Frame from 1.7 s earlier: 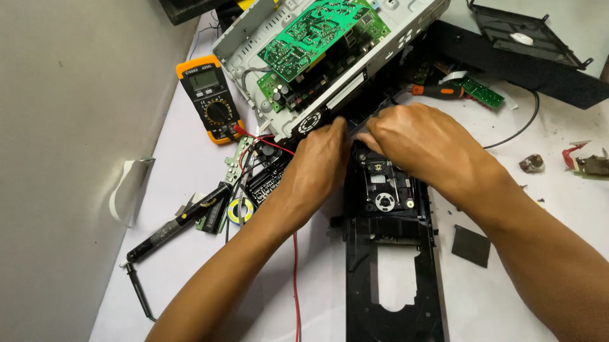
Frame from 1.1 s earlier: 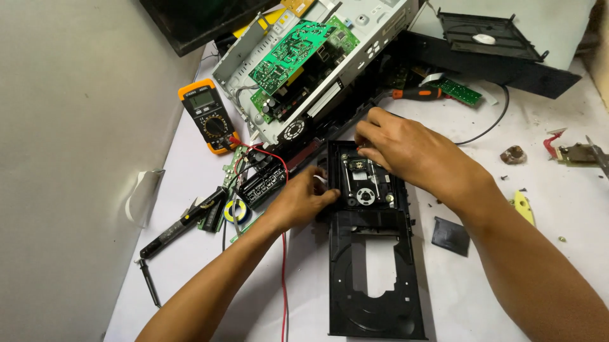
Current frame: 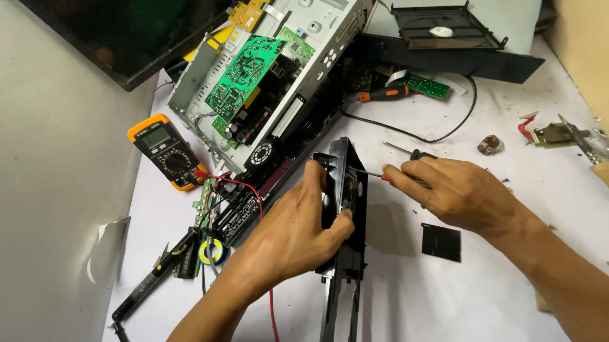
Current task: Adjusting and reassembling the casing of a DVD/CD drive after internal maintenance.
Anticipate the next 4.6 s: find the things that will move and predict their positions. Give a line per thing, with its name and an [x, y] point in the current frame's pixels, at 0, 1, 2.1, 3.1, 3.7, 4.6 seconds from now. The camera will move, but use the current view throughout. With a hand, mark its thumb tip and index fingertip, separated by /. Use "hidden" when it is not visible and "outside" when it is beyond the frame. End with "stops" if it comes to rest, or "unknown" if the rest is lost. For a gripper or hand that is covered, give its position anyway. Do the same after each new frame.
black DVD drive mechanism with tray: [343, 242] [335, 234] [327, 239] [334, 242] [336, 245] [338, 246]
small screwdriver with red collar and clear handle: [388, 178] [387, 172] [388, 190] [391, 195] [387, 186] [399, 182]
left hand: [346, 212]/[323, 199] [336, 158]/[338, 136] [338, 174]/[351, 159] [350, 177]/[358, 159] [311, 180]/[354, 134] [327, 183]/[353, 141]
right hand: [409, 175]/[387, 171] [390, 180]/[380, 161] [378, 190]/[375, 192] [381, 197]/[383, 191] [386, 190]/[387, 191] [399, 190]/[397, 185]

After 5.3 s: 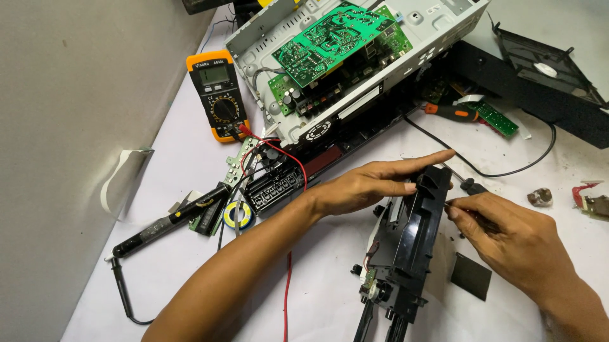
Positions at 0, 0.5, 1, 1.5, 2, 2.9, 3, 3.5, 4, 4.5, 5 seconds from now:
small screwdriver with red collar and clear handle: [460, 209] [462, 210] [461, 210] [460, 210] [460, 215] [459, 224] [448, 218] [444, 217] [458, 228] [456, 228] [444, 224]
left hand: [416, 192]/[449, 157] [418, 190]/[450, 166] [417, 191]/[449, 167] [417, 190]/[448, 168] [418, 176]/[453, 172] [440, 199]/[445, 183] [442, 200]/[440, 183] [440, 198]/[440, 181] [442, 205]/[439, 174] [442, 204]/[427, 173] [443, 209]/[430, 178]
right hand: [456, 218]/[455, 209] [456, 217]/[454, 210] [455, 217]/[452, 210] [453, 218]/[450, 210] [451, 219]/[450, 205] [451, 233]/[456, 223] [454, 219]/[452, 217] [450, 228]/[445, 218] [452, 232]/[452, 223] [443, 228]/[444, 214] [443, 222]/[438, 236]

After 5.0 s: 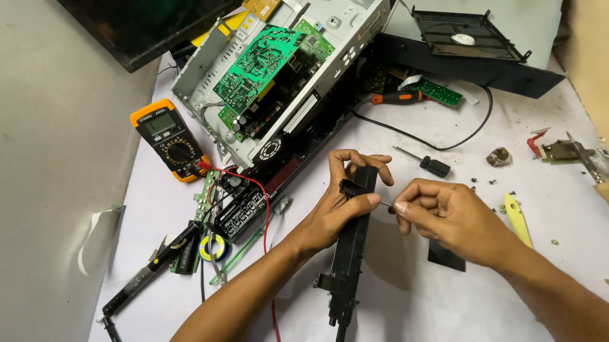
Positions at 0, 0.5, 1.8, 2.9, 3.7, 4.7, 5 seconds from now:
black DVD drive mechanism with tray: [348, 258] [352, 260] [353, 260] [363, 263] [365, 264] [369, 264] [373, 257]
left hand: [375, 197]/[362, 170] [378, 199]/[373, 171] [380, 198]/[379, 174] [397, 203]/[389, 177] [399, 203]/[390, 177] [396, 203]/[391, 173] [393, 201]/[389, 169]
right hand: [396, 206]/[396, 220] [397, 207]/[394, 212] [403, 211]/[395, 206] [398, 201]/[392, 215] [401, 210]/[384, 195] [435, 215]/[427, 208] [440, 214]/[413, 192]

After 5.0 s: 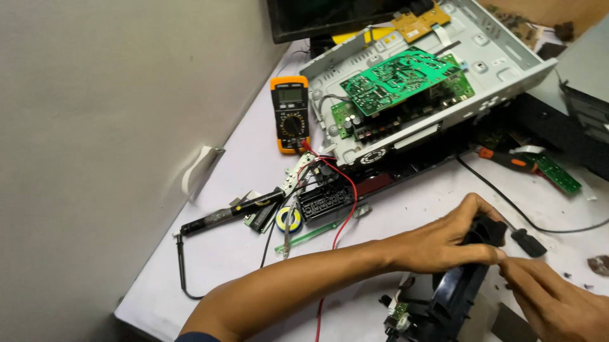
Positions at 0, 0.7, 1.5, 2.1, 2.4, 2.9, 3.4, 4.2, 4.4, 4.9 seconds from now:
small screwdriver with red collar and clear handle: hidden [509, 274] [500, 272] [493, 270] [497, 273] hidden hidden [498, 276] hidden hidden
right hand: [515, 290]/[495, 256] [513, 275]/[489, 260] [498, 282]/[504, 263] [495, 281]/[492, 277] [494, 276]/[493, 270] [492, 275]/[497, 270] [509, 274]/[499, 264] [488, 269]/[479, 287] [498, 272]/[498, 285] [493, 270]/[491, 279]

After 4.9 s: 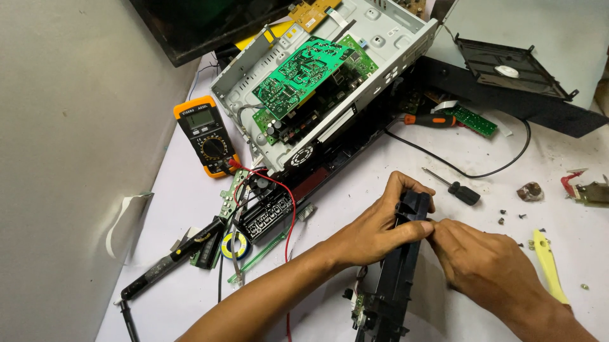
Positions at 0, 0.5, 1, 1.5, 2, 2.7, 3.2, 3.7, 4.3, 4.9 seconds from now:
black DVD drive mechanism with tray: [391, 280] [392, 281] [389, 280] [393, 286] [397, 293] [381, 277] [394, 273] [395, 282] stops
left hand: [429, 225]/[424, 198] [430, 225]/[423, 200] [425, 222]/[422, 198] [434, 229]/[426, 203] [450, 253]/[431, 212] [367, 185]/[370, 161] [373, 180]/[378, 169] [366, 200]/[373, 188] [367, 200]/[374, 185] [363, 203]/[376, 184]
right hand: [437, 232]/[438, 241] [446, 223]/[443, 241] [440, 224]/[437, 233] [447, 231]/[441, 247] [453, 252]/[451, 255] [424, 258]/[414, 235] [443, 257]/[432, 222] [456, 248]/[448, 220] [453, 226]/[457, 222] [419, 200]/[413, 197]

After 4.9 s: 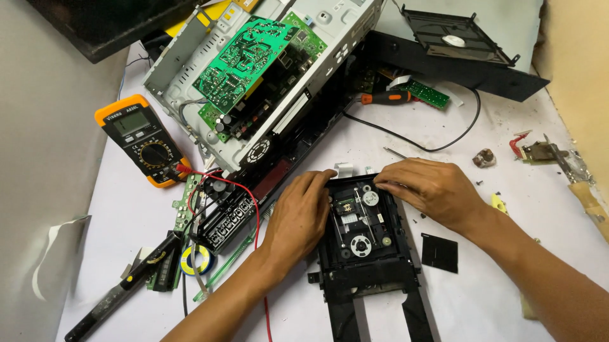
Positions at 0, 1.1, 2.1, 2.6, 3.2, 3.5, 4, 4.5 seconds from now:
right hand: [381, 183]/[375, 181] [378, 186]/[372, 184] [387, 189]/[373, 190] [377, 187]/[373, 188] [376, 186]/[379, 191] [368, 187]/[377, 186] [370, 187]/[367, 183] [412, 187]/[414, 174]

